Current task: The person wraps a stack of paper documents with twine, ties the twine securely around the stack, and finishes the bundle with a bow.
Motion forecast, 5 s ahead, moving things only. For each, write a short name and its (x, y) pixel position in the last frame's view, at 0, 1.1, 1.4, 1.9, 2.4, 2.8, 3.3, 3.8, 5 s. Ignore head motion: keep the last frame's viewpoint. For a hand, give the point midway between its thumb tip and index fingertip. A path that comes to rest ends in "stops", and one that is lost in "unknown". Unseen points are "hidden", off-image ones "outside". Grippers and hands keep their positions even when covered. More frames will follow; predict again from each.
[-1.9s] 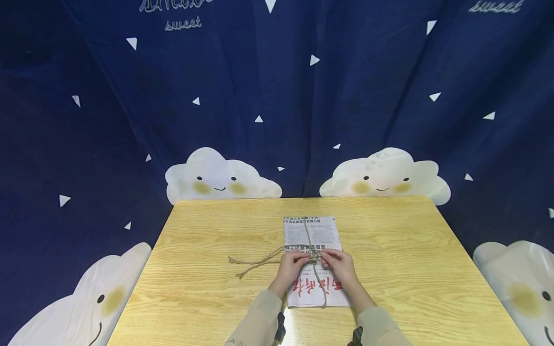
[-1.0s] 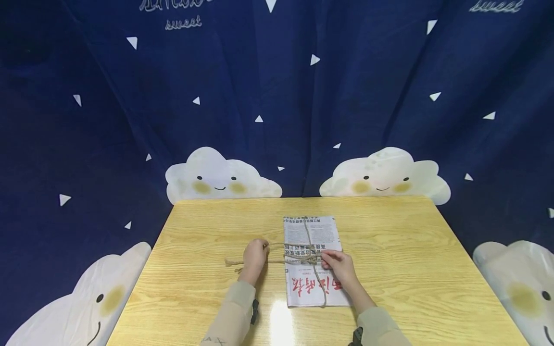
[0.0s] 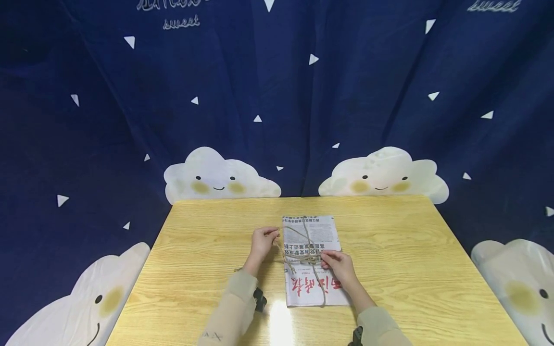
left hand: (281, 231) (297, 259) (302, 263) (294, 255) (297, 252) (295, 251) (296, 256) (304, 263) (300, 253)

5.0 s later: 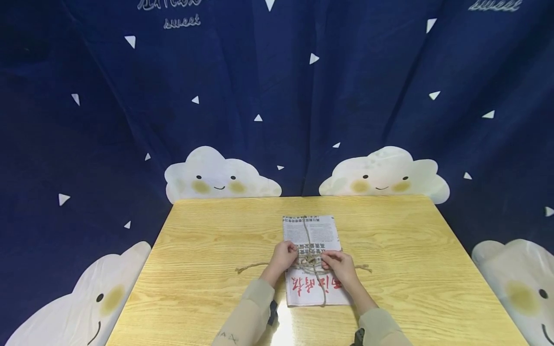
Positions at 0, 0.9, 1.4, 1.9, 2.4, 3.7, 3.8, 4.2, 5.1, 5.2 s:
left hand: (300, 252) (303, 257) (305, 257) stops
right hand: (324, 255) (325, 252) (326, 252) (324, 266) (322, 278) (330, 253) stops

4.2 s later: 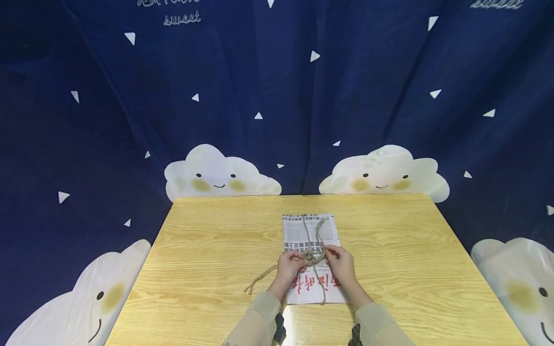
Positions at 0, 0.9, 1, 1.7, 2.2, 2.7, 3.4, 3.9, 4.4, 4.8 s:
left hand: (307, 260) (308, 259) (308, 258) (307, 257) (310, 262) (311, 262) (311, 262) (317, 259) (327, 267) (321, 270)
right hand: (327, 249) (328, 252) (328, 253) (329, 252) (329, 248) (327, 258) (322, 284) (324, 292) stops

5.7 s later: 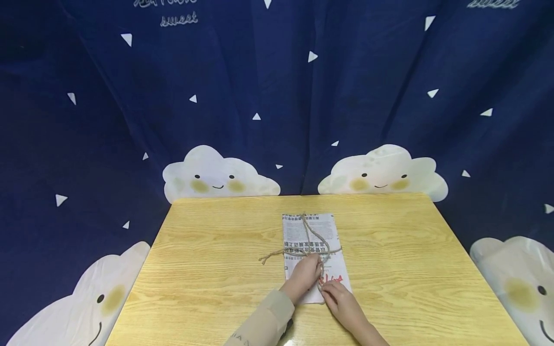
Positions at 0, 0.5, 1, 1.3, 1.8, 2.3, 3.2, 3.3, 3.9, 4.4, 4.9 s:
folded newspaper stack: (313, 257) (313, 257) (311, 257) (310, 257) (306, 254) (303, 253) (303, 251) stops
brown twine: (314, 255) (312, 257) (308, 253) (307, 253) (303, 250) (300, 250) (297, 248) (298, 249) (297, 250) (297, 250) (293, 247)
left hand: (321, 265) (312, 259) (294, 249) (285, 247) (276, 247) (270, 247) (269, 242) (269, 240) (270, 243) (276, 244) (270, 245)
right hand: (324, 291) (331, 270) (336, 253) (338, 249) (342, 245) (341, 246) (339, 236) (337, 231) (323, 223) (326, 227) (328, 230)

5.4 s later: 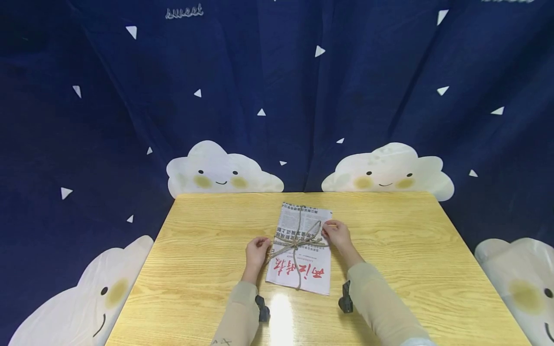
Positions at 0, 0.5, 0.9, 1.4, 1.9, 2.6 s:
left hand: (271, 239) (271, 241) (279, 243) (263, 221) (259, 177) (273, 192)
right hand: (327, 225) (335, 233) (333, 230) (348, 215) (358, 172) (354, 189)

